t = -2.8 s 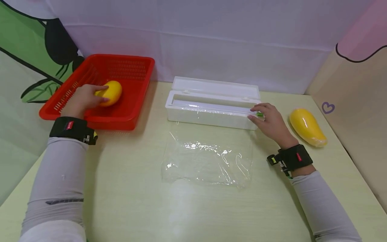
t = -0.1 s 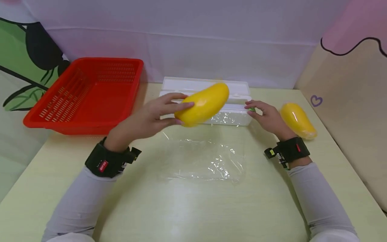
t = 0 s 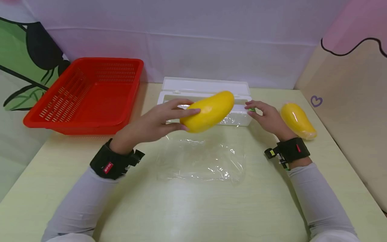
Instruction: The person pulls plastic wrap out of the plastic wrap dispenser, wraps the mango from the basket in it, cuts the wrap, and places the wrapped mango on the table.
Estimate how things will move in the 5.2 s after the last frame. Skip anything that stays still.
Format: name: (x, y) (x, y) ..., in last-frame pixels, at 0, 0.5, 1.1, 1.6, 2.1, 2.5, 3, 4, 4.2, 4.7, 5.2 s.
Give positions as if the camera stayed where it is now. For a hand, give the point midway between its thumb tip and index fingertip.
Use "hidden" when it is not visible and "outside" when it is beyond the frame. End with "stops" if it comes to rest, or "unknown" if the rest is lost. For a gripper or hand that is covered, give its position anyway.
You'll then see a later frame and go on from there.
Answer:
clear plastic wrap sheet: (203, 157) (203, 157) (203, 157) (203, 157) (203, 157) (203, 157) (206, 142) (206, 140) (206, 140) (207, 138) (208, 135)
yellow mango: (208, 112) (219, 149) (207, 160) (205, 162) (206, 163) (206, 163) (206, 163) (205, 159) (204, 161) (205, 152) (206, 150)
left hand: (186, 122) (200, 153) (190, 158) (189, 155) (178, 152) (160, 166) (162, 175) (159, 161) (168, 155) (180, 144) (184, 139)
right hand: (240, 110) (240, 110) (240, 111) (240, 111) (241, 110) (237, 135) (235, 175) (234, 163) (228, 158) (219, 146) (217, 145)

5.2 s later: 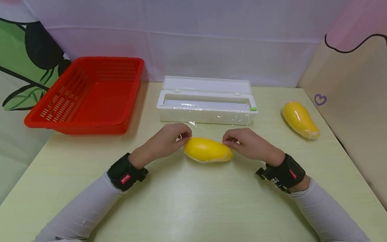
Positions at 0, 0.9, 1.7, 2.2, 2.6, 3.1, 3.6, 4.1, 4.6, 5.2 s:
clear plastic wrap sheet: (208, 136) (208, 134) (205, 130) (204, 126) (202, 123) (204, 119) stops
yellow mango: (207, 150) (210, 146) (207, 138) (206, 133) (204, 130) (205, 125) (207, 123) stops
left hand: (185, 139) (191, 145) (187, 131) (186, 124) (184, 120) (191, 118) (195, 126) (191, 126) (191, 125) (189, 123)
right hand: (218, 144) (220, 139) (208, 143) (207, 132) (205, 128) (207, 125) (208, 124) stops

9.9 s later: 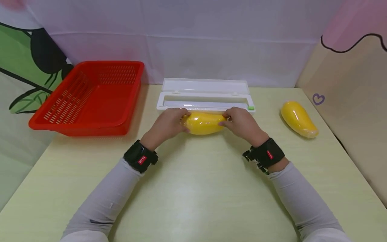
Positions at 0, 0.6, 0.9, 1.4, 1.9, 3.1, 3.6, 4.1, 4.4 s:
left hand: (185, 123) (186, 122) (186, 121) (186, 123) (171, 106) (164, 107) stops
right hand: (215, 122) (215, 122) (216, 121) (216, 121) (217, 120) (249, 107) (246, 109) stops

